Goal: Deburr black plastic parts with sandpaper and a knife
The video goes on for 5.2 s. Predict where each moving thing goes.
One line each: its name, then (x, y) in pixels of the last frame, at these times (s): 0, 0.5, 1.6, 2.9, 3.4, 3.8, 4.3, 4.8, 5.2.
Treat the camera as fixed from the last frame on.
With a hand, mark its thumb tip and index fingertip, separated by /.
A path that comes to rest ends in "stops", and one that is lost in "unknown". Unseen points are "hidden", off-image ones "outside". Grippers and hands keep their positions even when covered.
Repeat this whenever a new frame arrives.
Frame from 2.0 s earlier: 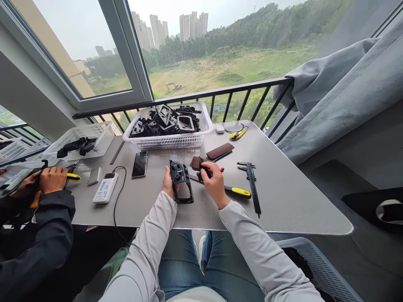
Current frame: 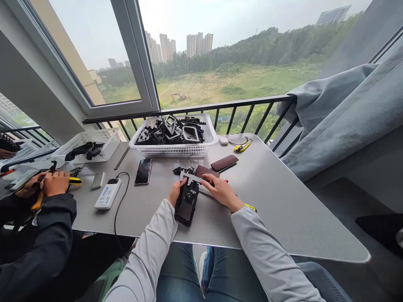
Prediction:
black plastic housing with window: (187, 202) (185, 200) (184, 198) (187, 179) (181, 168) stops
black caliper: (203, 182) (207, 176) (212, 172) (206, 178) (207, 174) (207, 172) (206, 172) (206, 174) (214, 175)
left hand: (188, 177)/(191, 179) (189, 176)/(191, 178) (183, 175)/(187, 178) (177, 174)/(186, 172) (187, 181)/(184, 170) (193, 185)/(190, 179) (195, 185)/(191, 179) (194, 184)/(190, 179) (198, 187)/(194, 182)
right hand: (202, 181)/(201, 178) (205, 184)/(202, 176) (209, 179)/(209, 171) (200, 186)/(198, 177) (204, 181)/(205, 172) (206, 180)/(206, 172) (205, 181)/(205, 172) (205, 180)/(205, 173) (208, 180)/(207, 178)

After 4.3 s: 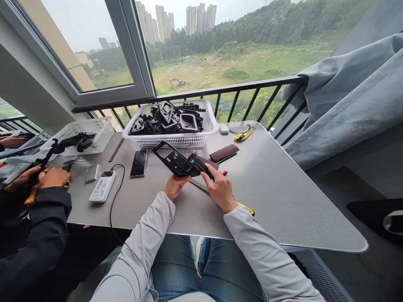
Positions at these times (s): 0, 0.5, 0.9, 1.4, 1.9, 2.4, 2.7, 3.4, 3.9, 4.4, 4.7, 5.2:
black plastic housing with window: (174, 160) (175, 159) (178, 160) (186, 162) (180, 160) (180, 162) (174, 167) (173, 169) stops
black caliper: (203, 168) (203, 169) (210, 171) (203, 177) (210, 174) (201, 176) (201, 174) (203, 167) stops
left hand: (192, 177)/(187, 171) (191, 177)/(186, 171) (195, 180)/(191, 174) (200, 186)/(195, 185) (198, 182)/(194, 177) (193, 180)/(191, 176) (186, 170)/(185, 169) (190, 172)/(186, 170) (190, 172)/(188, 172) (191, 173)/(189, 173) stops
right hand: (202, 173)/(203, 163) (202, 172)/(203, 164) (206, 173)/(205, 170) (206, 179)/(200, 179) (211, 176)/(207, 175) (202, 179)/(197, 171) (199, 177)/(199, 168) (205, 170)/(204, 166) stops

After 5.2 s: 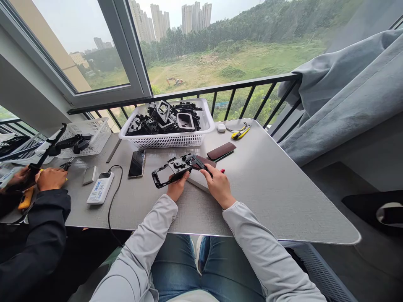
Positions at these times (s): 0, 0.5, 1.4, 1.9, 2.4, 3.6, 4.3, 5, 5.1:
black plastic housing with window: (173, 170) (173, 170) (162, 172) (176, 175) (188, 186) (184, 178) (184, 177) (180, 179) (175, 178)
black caliper: (202, 166) (212, 158) (195, 192) (194, 165) (198, 158) (187, 166) (192, 167) (196, 164) (197, 163)
left hand: (189, 172)/(189, 174) (189, 172)/(190, 175) (176, 167)/(179, 170) (194, 175)/(193, 173) (178, 166)/(182, 165) (172, 163)/(174, 163) (175, 163)/(176, 161) (169, 163)/(172, 164) (165, 163)/(170, 164)
right hand: (202, 169)/(201, 164) (210, 164)/(211, 159) (199, 180)/(196, 185) (202, 151)/(195, 157) (208, 153)/(198, 160) (192, 171)/(193, 166) (193, 170)/(192, 166) (195, 169)/(196, 164) (197, 170)/(197, 165)

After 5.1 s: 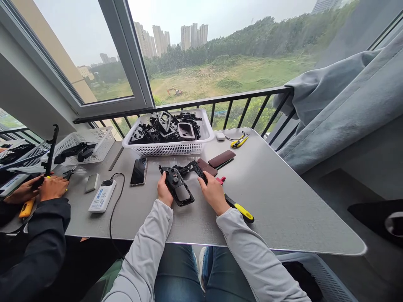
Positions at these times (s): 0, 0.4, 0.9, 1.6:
black plastic housing with window: (177, 185) (183, 190) (185, 195) (186, 200)
black caliper: (199, 171) (213, 195) stops
small red stamp: (221, 180) (216, 178) (214, 175) (189, 185)
left hand: (167, 170)/(172, 172) (178, 174)/(180, 176) (186, 180)/(183, 179) (187, 182)/(185, 180)
right hand: (198, 178)/(198, 172) (219, 180)/(216, 172) (212, 173)/(210, 174) (188, 183)/(183, 183)

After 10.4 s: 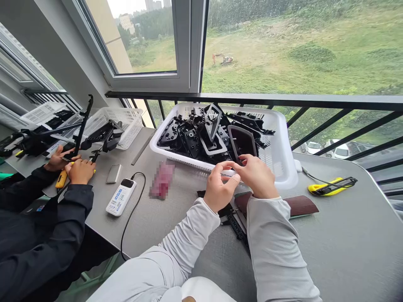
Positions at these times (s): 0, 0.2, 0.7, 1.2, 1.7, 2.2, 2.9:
black caliper: (237, 228) (237, 228) (237, 228) (237, 228) (237, 228) (237, 223) (248, 243)
smooth rounded plastic bezel: (243, 144) (243, 144) (257, 136) (222, 171) stops
left hand: (237, 176)/(236, 165) (237, 175)/(235, 164) (231, 165)/(226, 159) (216, 163)/(222, 162) (212, 158)/(222, 164) (207, 157)/(217, 160) (211, 158)/(221, 162)
right hand: (232, 162)/(237, 158) (231, 162)/(236, 157) (253, 148)/(253, 144) (227, 208)/(225, 191) (239, 226)/(235, 215) (241, 227)/(236, 215) (258, 253)/(265, 259)

